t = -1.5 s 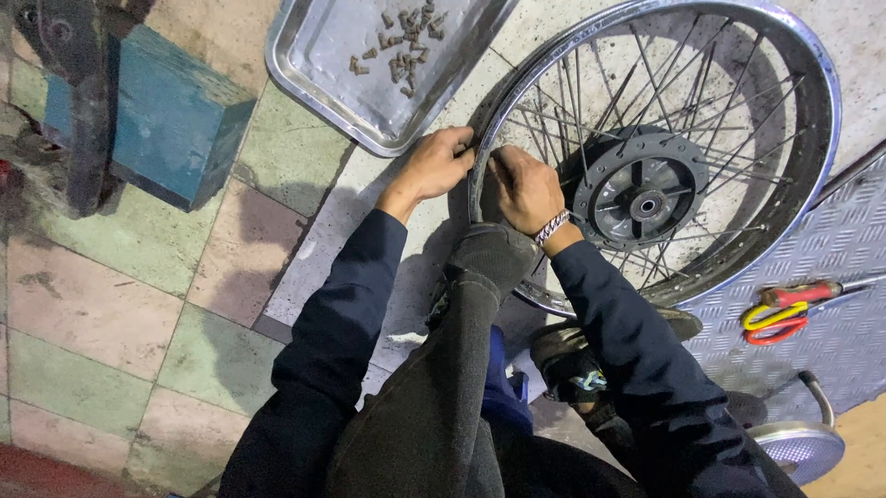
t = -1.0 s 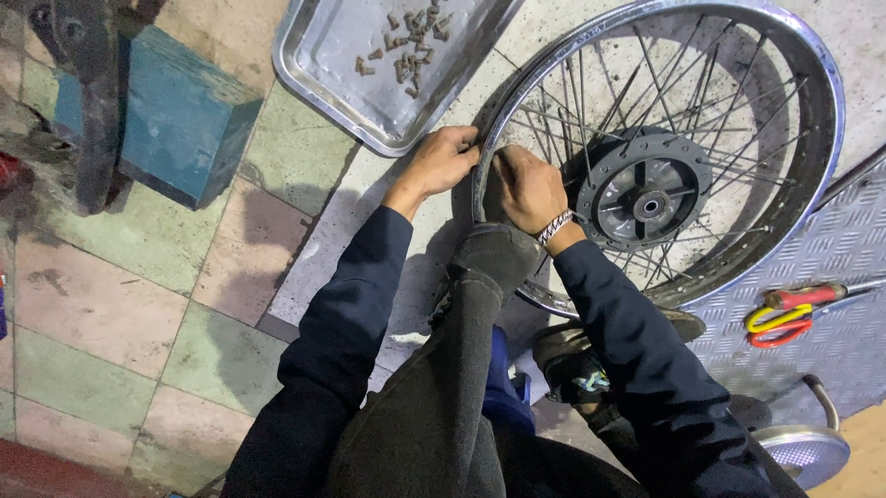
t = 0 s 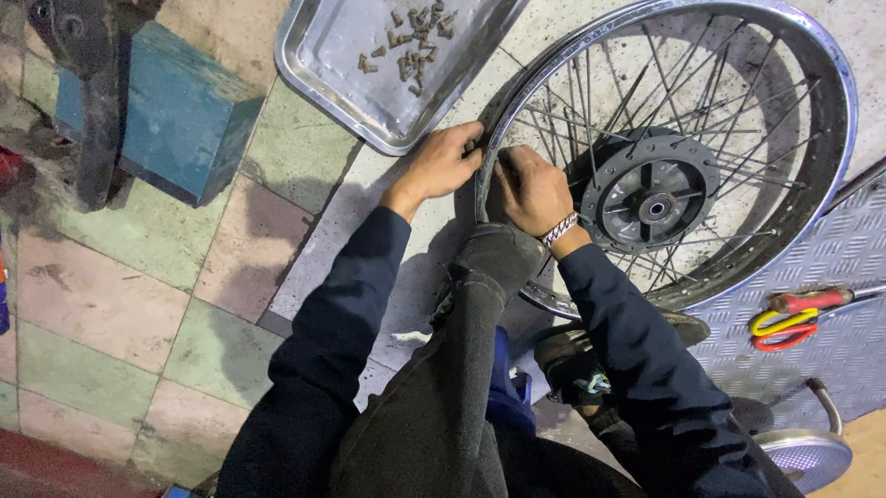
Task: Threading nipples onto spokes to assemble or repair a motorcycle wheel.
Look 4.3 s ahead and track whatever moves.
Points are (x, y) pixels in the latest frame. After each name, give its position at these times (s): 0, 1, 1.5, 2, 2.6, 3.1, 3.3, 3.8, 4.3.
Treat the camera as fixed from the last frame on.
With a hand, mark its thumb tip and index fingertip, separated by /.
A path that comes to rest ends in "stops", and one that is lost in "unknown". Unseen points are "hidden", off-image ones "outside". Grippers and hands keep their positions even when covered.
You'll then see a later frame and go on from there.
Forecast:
spoked motorcycle wheel: (662, 169) (662, 169) (662, 169) (662, 169) (662, 169) (662, 169) (662, 169) (659, 179) (628, 173)
left hand: (480, 152)/(479, 145) (477, 142)/(474, 160) (480, 151)/(468, 139) (464, 141)/(464, 134) (461, 120)/(457, 114) (473, 129)/(470, 125) (472, 139)/(473, 131) (484, 116)/(486, 114) (494, 123)/(488, 115)
right hand: (498, 169)/(506, 168) (514, 184)/(518, 183) (513, 189)/(513, 181) (518, 189)/(518, 183) (547, 169)/(549, 166) (515, 192)/(516, 190) (523, 184)/(523, 183) (525, 204)/(537, 200) (579, 193)/(585, 176)

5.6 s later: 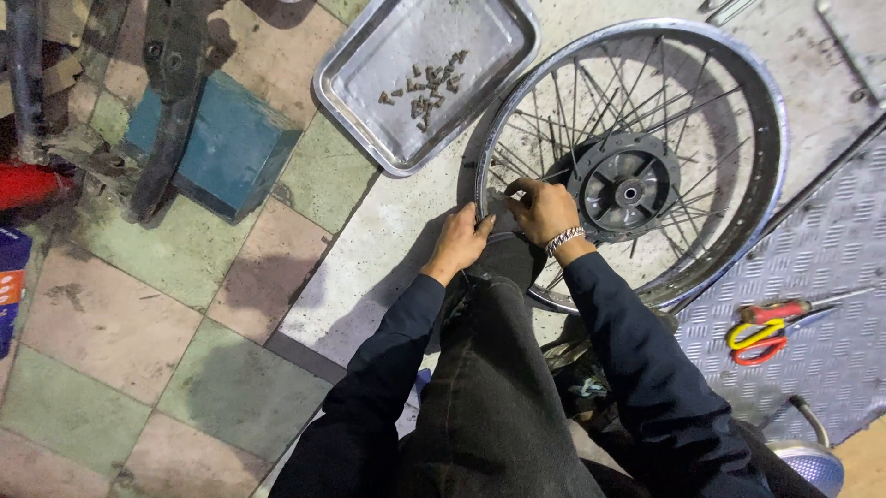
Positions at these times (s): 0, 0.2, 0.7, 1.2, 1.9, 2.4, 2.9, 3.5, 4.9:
spoked motorcycle wheel: (631, 172) (635, 176) (645, 156) (637, 168) (662, 179) (721, 179) (737, 167) stops
small metal spoke wrench: hidden hidden hidden hidden hidden hidden (537, 200) (528, 187) (531, 161)
left hand: (489, 221)/(479, 223) (501, 221)/(488, 223) (506, 206)/(495, 203) (489, 195)/(480, 193) (504, 208)/(491, 175) (548, 209)/(529, 226) (544, 202)/(530, 208) (530, 188)/(524, 206) (544, 141)/(517, 151)
right hand: (512, 204)/(512, 196) (518, 212)/(529, 206) (509, 213)/(527, 203) (531, 217)/(547, 214) (519, 212)/(528, 213) (529, 212)/(538, 215) (526, 202)/(532, 205) (523, 189)/(511, 181) (528, 162)/(515, 171)

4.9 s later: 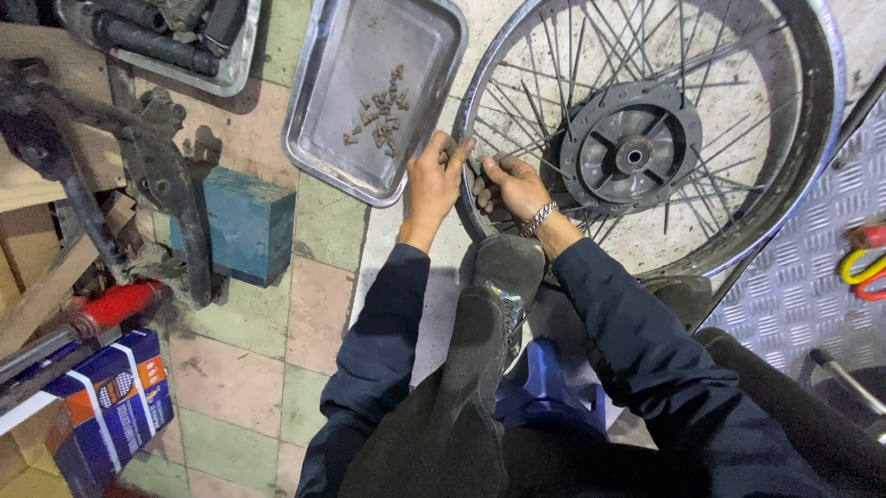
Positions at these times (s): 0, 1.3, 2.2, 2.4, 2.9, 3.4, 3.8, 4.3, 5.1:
small metal spoke wrench: (469, 165) (476, 183) (476, 177) (471, 155) (471, 161) (479, 185) (476, 183) (477, 185) (480, 190)
left hand: (472, 142)/(454, 159) (480, 193)/(475, 207) (483, 192)/(470, 172) (465, 140)/(459, 132) (463, 150)/(458, 166) (488, 199)/(479, 208) (480, 198)/(473, 205) (492, 204)/(470, 182) (412, 161)/(398, 149)

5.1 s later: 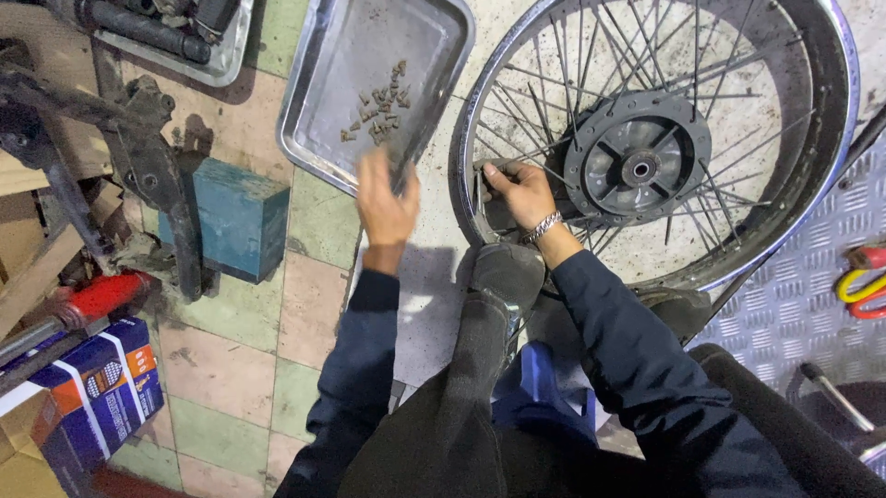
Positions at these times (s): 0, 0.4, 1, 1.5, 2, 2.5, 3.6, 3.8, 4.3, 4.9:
small metal spoke wrench: (479, 191) (475, 189) (475, 188) (464, 167) (476, 192) (477, 192) (473, 189) (477, 191) (470, 179) (467, 166)
left hand: (408, 162)/(392, 148) (469, 192)/(461, 174) (486, 206)/(469, 182) (464, 147)/(456, 138) (482, 202)/(474, 205) (485, 212)/(475, 201) (476, 197)/(469, 203) (485, 202)/(480, 208) (477, 183)/(471, 175) (449, 181)/(452, 149)

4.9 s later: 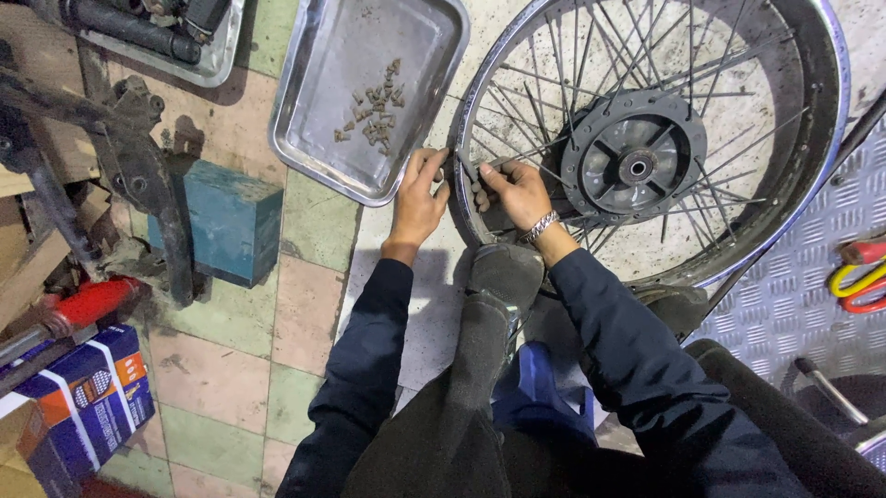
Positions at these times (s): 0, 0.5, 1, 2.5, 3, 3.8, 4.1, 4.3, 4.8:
small metal spoke wrench: (464, 167) (462, 168) (463, 171) (467, 168) (475, 193) (464, 164) (463, 176) (475, 191) (468, 181)
left hand: (445, 182)/(448, 150) (443, 179)/(438, 162) (443, 187)/(442, 170) (457, 151)/(456, 143) (482, 208)/(480, 198) (470, 144)/(455, 131) (462, 168)/(459, 164) (480, 203)/(474, 199) (468, 181)/(465, 180)
right hand: (479, 168)/(480, 180) (477, 183)/(474, 164) (473, 189)/(474, 188) (483, 179)/(480, 181) (486, 176)/(487, 178) (482, 171)/(479, 175) (481, 185)/(480, 185) (487, 176)/(488, 173) (484, 175)/(483, 173)

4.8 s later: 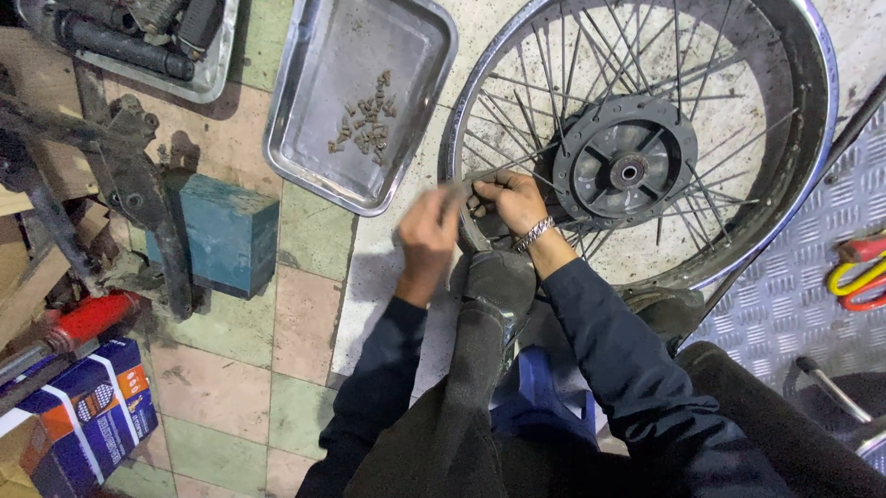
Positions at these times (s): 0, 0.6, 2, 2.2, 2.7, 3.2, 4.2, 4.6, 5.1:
left hand: (459, 194)/(456, 193) (484, 221)/(473, 214) (482, 222)/(477, 216) (481, 222)/(470, 219) (477, 216)/(472, 220) (453, 166)/(448, 163) (455, 171)/(449, 168) (484, 223)/(476, 217) (451, 172)/(443, 171)

